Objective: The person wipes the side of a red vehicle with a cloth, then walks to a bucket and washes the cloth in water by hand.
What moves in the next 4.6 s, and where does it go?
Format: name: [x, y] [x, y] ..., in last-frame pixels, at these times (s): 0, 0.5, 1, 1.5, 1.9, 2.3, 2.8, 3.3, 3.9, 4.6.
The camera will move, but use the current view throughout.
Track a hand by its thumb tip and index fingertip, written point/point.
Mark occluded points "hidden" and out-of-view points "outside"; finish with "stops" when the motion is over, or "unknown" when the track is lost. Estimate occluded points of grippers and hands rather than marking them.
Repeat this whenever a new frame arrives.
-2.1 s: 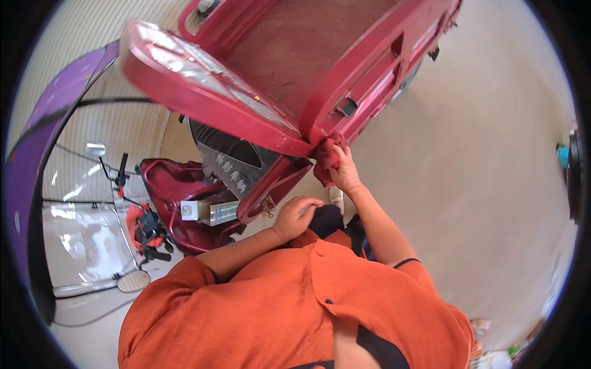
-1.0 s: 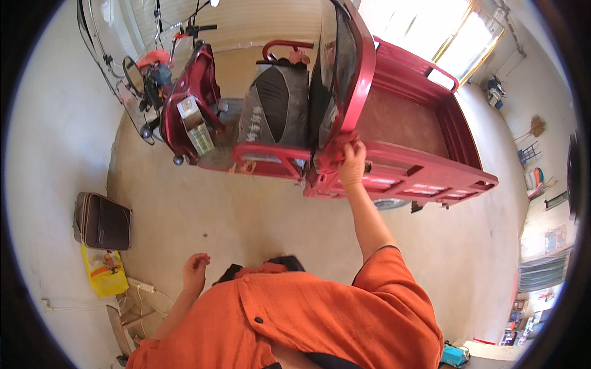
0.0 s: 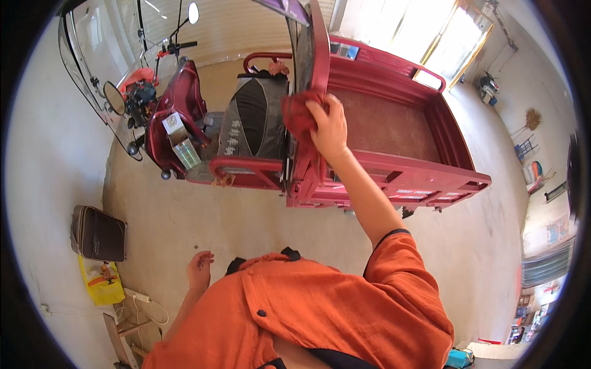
red cloth: [302, 115] [306, 51] [315, 62] [362, 252] [361, 278] [371, 282] [391, 297] [425, 229] [430, 182] [468, 206]
left hand: [207, 258]/[209, 254] [251, 263]/[252, 263] [233, 257]/[237, 261] [212, 272]/[211, 271] [209, 249]/[211, 253] [223, 252]/[223, 253] [266, 236]/[263, 240] [415, 252]/[416, 254] [428, 179]/[425, 183] [464, 212]/[467, 207]
right hand: [315, 125]/[310, 103] [314, 33]/[317, 27] [318, 45]/[326, 33] [367, 244]/[374, 235] [368, 276]/[374, 270] [377, 281]/[383, 275] [399, 292]/[402, 288] [451, 253]/[457, 233] [405, 288]/[395, 292] [439, 282]/[435, 282]

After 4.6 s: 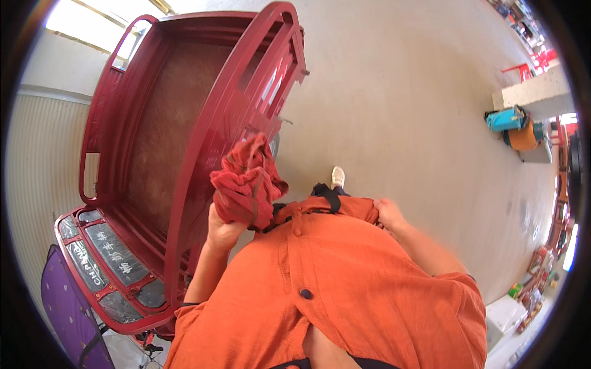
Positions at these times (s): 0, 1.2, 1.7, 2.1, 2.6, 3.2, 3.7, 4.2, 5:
red cloth: [248, 182] [244, 43] [254, 45] [263, 26] [273, 30] [292, 32] outside outside outside
left hand: [248, 212]/[244, 197] [258, 70]/[238, 48] [263, 61]/[240, 48] [271, 33]/[253, 27] [235, 50]/[225, 53] [238, 52]/[228, 54] outside outside outside
right hand: [374, 202]/[369, 206] [406, 176]/[405, 176] [402, 158]/[403, 157] [387, 62]/[384, 50] [261, 30]/[262, 26] [293, 18]/[290, 21] outside outside outside

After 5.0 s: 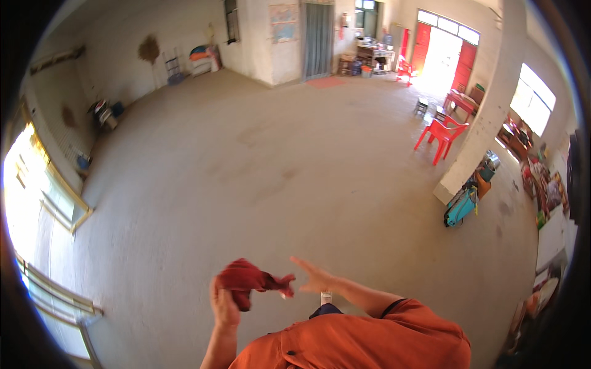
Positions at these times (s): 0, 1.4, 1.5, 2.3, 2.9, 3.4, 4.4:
red cloth: [247, 280] [392, 215] [390, 208] [399, 148] [420, 116] [444, 88] [473, 114]
left hand: [223, 281]/[232, 277] [317, 132]/[315, 131] [321, 131]/[320, 130] [334, 105]/[331, 105] [373, 98]/[371, 99] [386, 92]/[385, 92] [451, 96]/[451, 97]
right hand: [299, 289]/[293, 259] [404, 215]/[403, 220] [403, 207]/[402, 212] [404, 147]/[404, 149] [423, 117]/[424, 119] [448, 88]/[450, 88] [476, 115]/[478, 117]

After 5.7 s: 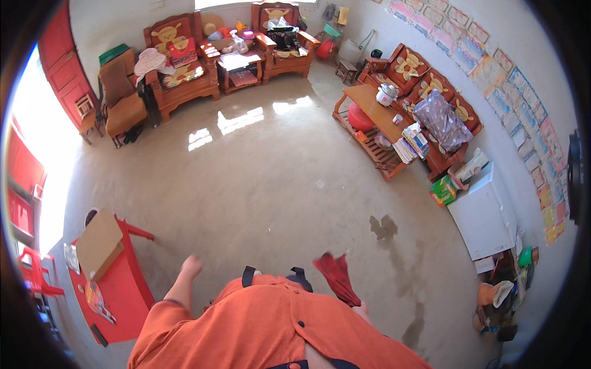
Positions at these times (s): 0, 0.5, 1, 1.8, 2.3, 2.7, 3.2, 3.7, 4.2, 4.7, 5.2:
red cloth: [337, 278] [347, 204] [350, 148] [350, 117] [357, 72] [353, 51] [331, 39] stops
left hand: [198, 264]/[195, 261] [251, 168]/[247, 166] [236, 128]/[230, 132] [282, 71]/[280, 73] [309, 48]/[306, 49] [327, 36]/[326, 37] [329, 30]/[326, 33] [323, 36]/[321, 38] [327, 39]/[321, 39] [345, 33]/[343, 36] [348, 34]/[349, 35]
right hand: [352, 303]/[353, 300] [355, 230]/[355, 231] [358, 136]/[360, 137] [358, 93]/[359, 93] [360, 51]/[361, 51] [355, 30]/[356, 30] [344, 26]/[344, 23] [359, 35]/[360, 34] [367, 46]/[366, 46] [361, 35]/[362, 36] [371, 32]/[372, 31]

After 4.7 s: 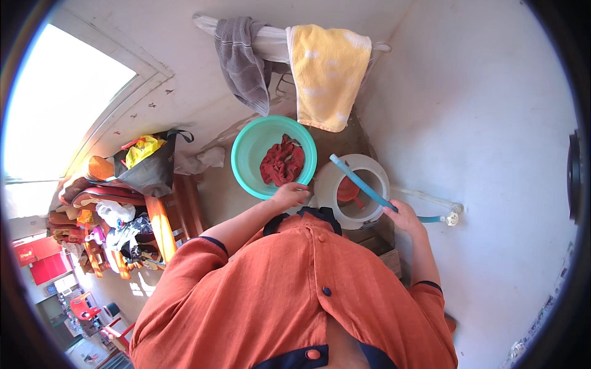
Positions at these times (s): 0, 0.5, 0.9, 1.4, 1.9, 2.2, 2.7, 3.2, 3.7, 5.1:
blue hose: [380, 200] [380, 214] [376, 208] [379, 204] [379, 207] [377, 207] [370, 205] [354, 196] [357, 196] [361, 198]
white tap handle: [452, 219] [452, 213] [452, 208] [457, 207] [455, 211] stops
left hand: [309, 194]/[306, 189] [338, 180]/[341, 184] [337, 176]/[340, 180] [337, 173]/[339, 177] [337, 174]/[339, 179] [336, 175]/[340, 180] [334, 178]/[338, 184] [318, 188]/[321, 193] [228, 230]/[227, 229] [268, 187]/[258, 189]
right hand: [384, 211]/[387, 210] [441, 205]/[453, 197] [449, 206]/[455, 207] [451, 213]/[457, 206] [454, 219]/[448, 207] [454, 219]/[451, 202] [414, 213]/[419, 191] [349, 199]/[340, 187] [348, 195]/[339, 184] [345, 194]/[337, 184]

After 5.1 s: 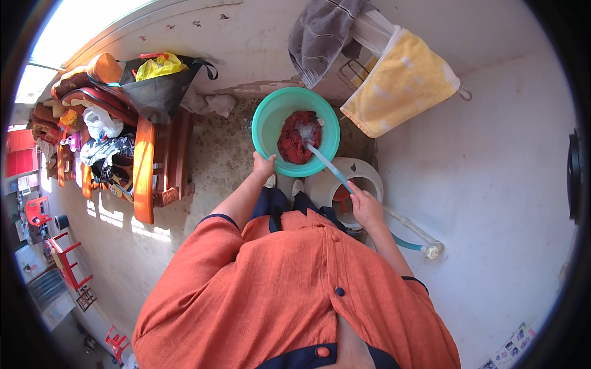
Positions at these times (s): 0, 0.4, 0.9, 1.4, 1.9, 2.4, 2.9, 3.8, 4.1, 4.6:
left hand: [273, 156]/[261, 153] [277, 160]/[268, 157] [275, 165]/[266, 154] [258, 171]/[246, 157] [224, 191]/[212, 179] [228, 190]/[217, 179] [227, 193]/[217, 183] [268, 160]/[257, 152] [279, 165]/[260, 160] [307, 179]/[308, 184]
right hand: [353, 196]/[350, 183] [358, 198]/[354, 185] [358, 198]/[354, 185] [360, 200]/[357, 186] [360, 199]/[357, 185] [360, 200]/[357, 187] [360, 201]/[357, 188] [357, 203]/[354, 190] stops

